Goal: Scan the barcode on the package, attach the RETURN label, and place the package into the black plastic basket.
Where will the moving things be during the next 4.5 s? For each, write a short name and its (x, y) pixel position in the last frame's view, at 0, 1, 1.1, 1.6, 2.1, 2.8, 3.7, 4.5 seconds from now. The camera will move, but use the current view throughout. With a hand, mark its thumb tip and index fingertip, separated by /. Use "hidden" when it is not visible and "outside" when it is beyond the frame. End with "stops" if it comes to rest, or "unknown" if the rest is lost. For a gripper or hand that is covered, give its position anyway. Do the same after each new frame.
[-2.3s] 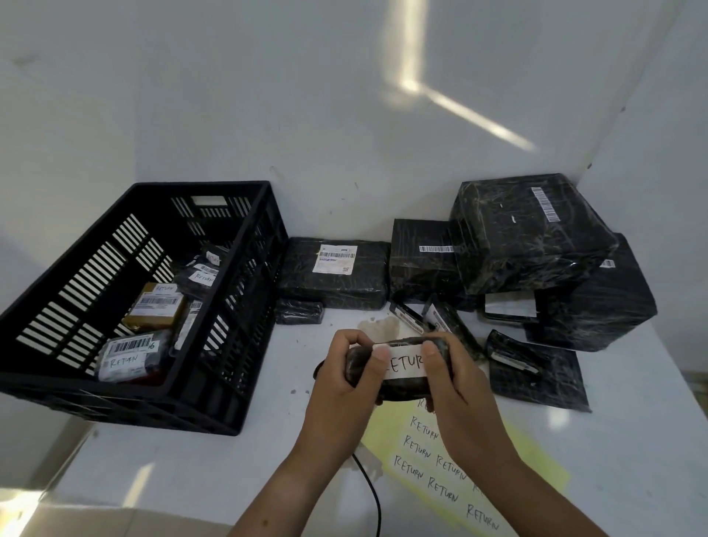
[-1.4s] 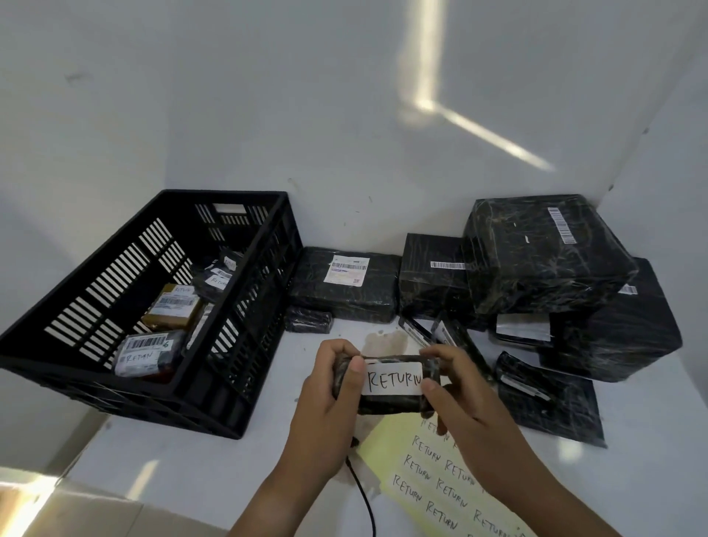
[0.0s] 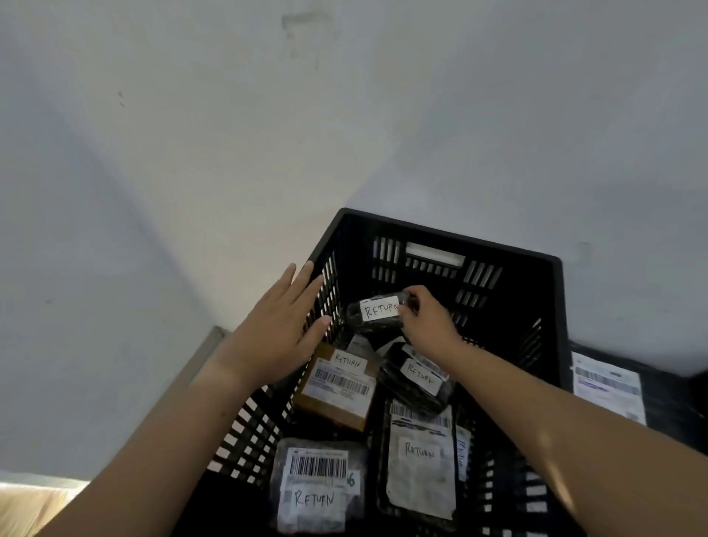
small black wrapped package: (378, 311) (357, 322) stops
left hand: (327, 315)/(320, 270) (343, 325)/(330, 286) (382, 342)/(375, 308) outside outside outside outside outside
right hand: (401, 304)/(403, 291) (417, 370)/(405, 312) (479, 412)/(463, 333) outside outside outside outside outside

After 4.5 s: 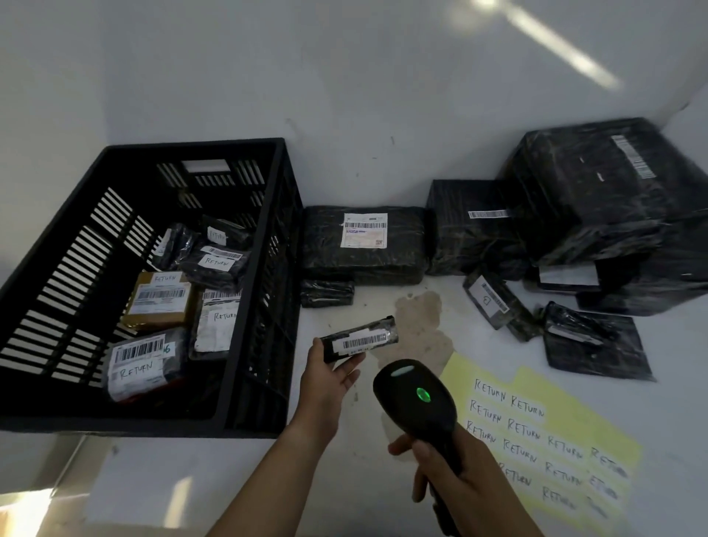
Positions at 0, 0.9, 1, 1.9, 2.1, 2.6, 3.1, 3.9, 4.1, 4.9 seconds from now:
slim black package with barcode: (360, 339) (365, 339) (355, 343) (388, 391) (453, 430) (476, 429) (487, 441) stops
black handheld barcode scanner: (425, 426) (447, 405) (446, 380) (383, 361) stops
white RETURN label: (528, 407) (528, 407) (528, 407) (528, 407) (528, 407) (528, 407) (528, 407) (528, 407) (528, 407) (525, 389)
left hand: (318, 341)/(341, 337) (325, 341)/(349, 337) (329, 348)/(341, 342) (370, 389)/(371, 379) (443, 412)/(438, 398) (462, 417)/(454, 377) (497, 400)/(501, 361) stops
right hand: (410, 435)/(398, 433) (427, 414)/(426, 415) (424, 405)/(433, 382) (434, 385)/(433, 366) (505, 411)/(497, 383) (512, 398)/(514, 374) (544, 403)/(546, 390) (542, 394)/(541, 396) (541, 393)/(543, 390) (545, 387)/(547, 393)

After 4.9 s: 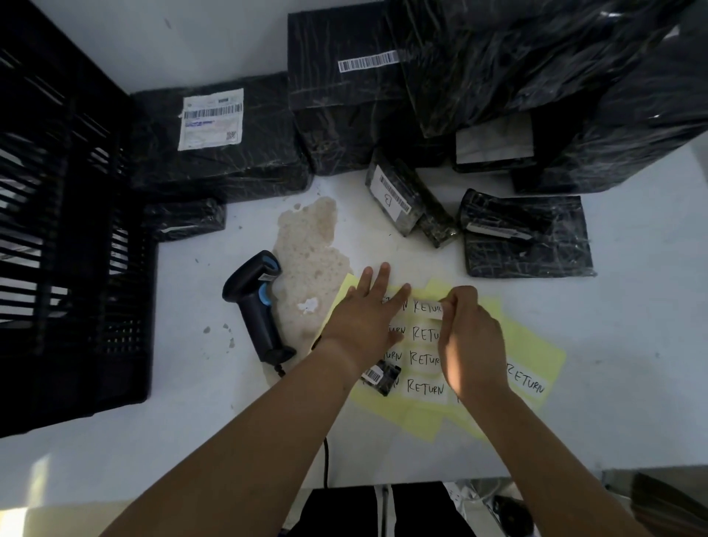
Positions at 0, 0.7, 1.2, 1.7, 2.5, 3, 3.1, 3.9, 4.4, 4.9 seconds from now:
slim black package with barcode: (378, 375) (360, 361) (313, 339) (228, 301) (226, 334) (231, 362) (235, 362) (247, 377) (305, 372) (291, 296)
white RETURN label: (430, 307) (467, 310) (422, 316) (308, 317) (232, 348) (242, 356) (248, 355) (265, 364) (300, 353) (291, 291)
left hand: (401, 326)/(408, 278) (353, 369)/(356, 345) (317, 380)/(307, 315) (217, 301)/(242, 293) (191, 301)/(215, 309) (231, 339)/(232, 315) (261, 343)/(234, 313) (166, 314)/(194, 285) (279, 335)/(262, 334) (224, 318)/(224, 265)
right hand: (452, 302)/(453, 309) (482, 311)/(496, 313) (439, 314)/(443, 325) (353, 313)/(352, 312) (293, 340)/(294, 334) (291, 343)/(293, 349) (280, 344)/(295, 348) (344, 290)/(336, 315) (368, 316)/(342, 310) (372, 278)/(371, 233)

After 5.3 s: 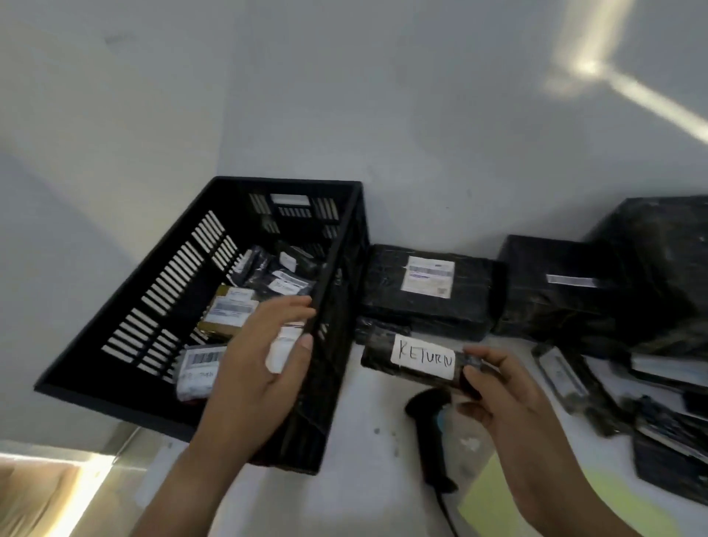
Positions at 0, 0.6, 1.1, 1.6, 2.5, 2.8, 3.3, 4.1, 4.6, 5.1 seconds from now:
slim black package with barcode: (426, 361) (228, 311) (251, 400) (255, 401) (245, 393) hidden hidden hidden hidden hidden
flat black package marked B: (564, 376) (564, 376) (564, 376) (564, 376) (564, 376) (564, 376) (564, 376) (527, 413) (365, 407) (365, 377)
white RETURN label: (424, 357) (227, 310) (251, 404) (255, 403) (246, 392) hidden hidden hidden hidden hidden
left hand: (306, 336)/(315, 315) (167, 278)/(166, 252) (166, 273)/(167, 248) (170, 278)/(170, 252) (263, 284)/(267, 261) (346, 308)/(341, 277) (445, 354)/(433, 327) (505, 424)/(481, 402) (367, 427)/(367, 399) (352, 384)/(357, 371)
right hand: (469, 370)/(460, 354) (249, 307)/(246, 303) (259, 379)/(254, 378) (268, 382)/(265, 366) (282, 360)/(270, 342) (416, 419)/(403, 381) (570, 446)/(570, 409) (564, 435)/(562, 432) (427, 436)/(444, 417) (416, 445)/(429, 424)

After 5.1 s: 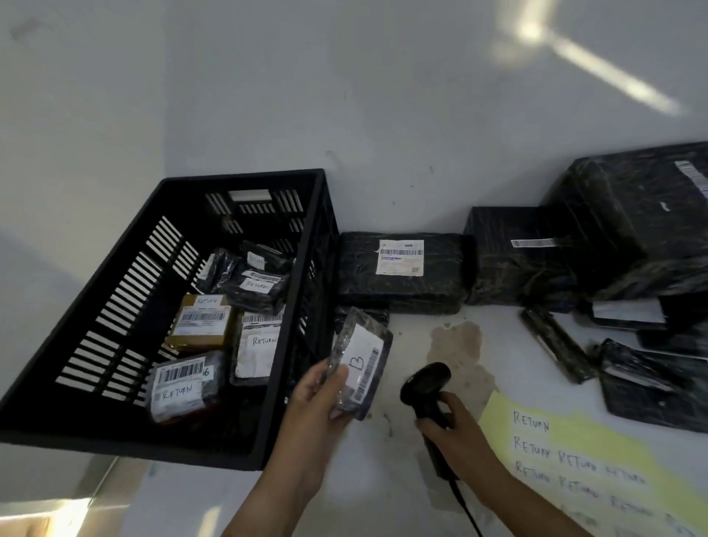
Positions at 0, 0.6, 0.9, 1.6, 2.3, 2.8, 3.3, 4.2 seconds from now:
flat black package marked B: (358, 363) (393, 374) (407, 372) (418, 357) (394, 341) (391, 399) (468, 474) (513, 493)
black handheld barcode scanner: (431, 412) (552, 532) outside outside (499, 417) (424, 421) (415, 401) (415, 401)
left hand: (347, 371)/(349, 359) (342, 360)/(387, 362) (351, 360)/(398, 361) (370, 340)/(413, 344) (358, 328)/(393, 331) (387, 408)/(379, 384) (465, 476)/(445, 425) (531, 416)/(522, 418)
right hand: (417, 422)/(426, 399) outside/(506, 508) outside/(532, 528) outside/(592, 502) (481, 456)/(484, 421) (409, 438)/(418, 399) (545, 461)/(568, 432) (562, 444)/(555, 428)

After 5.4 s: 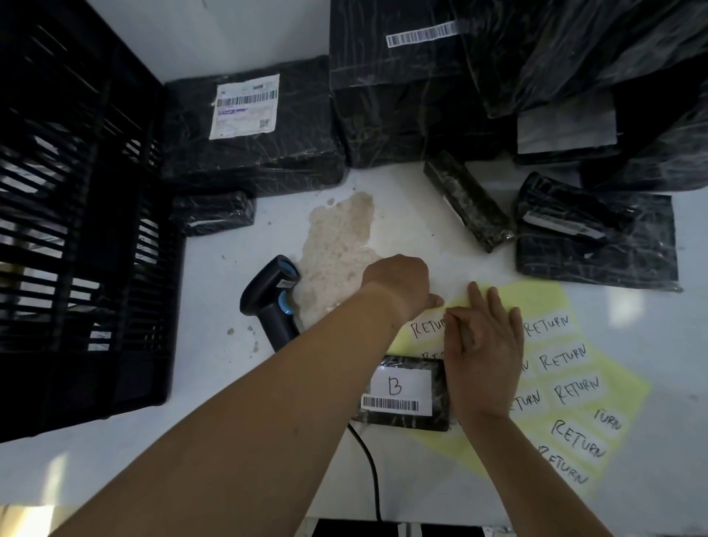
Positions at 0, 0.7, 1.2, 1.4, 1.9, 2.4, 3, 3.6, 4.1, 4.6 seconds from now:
flat black package marked B: (400, 392) (400, 392) (400, 392) (400, 392) (400, 392) (400, 392) (391, 389) (397, 386) (397, 386) (415, 395)
white RETURN label: (430, 327) (431, 328) (434, 346) (478, 327) (416, 385) (391, 384) (386, 381) (390, 383) (389, 383) (404, 401)
left hand: (442, 295)/(409, 299) (442, 294)/(410, 303) (441, 295)/(408, 294) (440, 291)/(408, 299) (371, 384)/(365, 375) (358, 376)/(361, 375) (374, 376)/(356, 379) (374, 375)/(357, 377) (385, 367)/(360, 371) (372, 374)/(355, 351)
right hand: (455, 317)/(450, 319) (456, 319)/(450, 319) (467, 333)/(458, 342) (513, 329)/(506, 335) (438, 380)/(445, 375) (404, 382)/(415, 381) (400, 383)/(409, 379) (397, 378)/(437, 366) (400, 378)/(438, 373) (442, 381)/(466, 373)

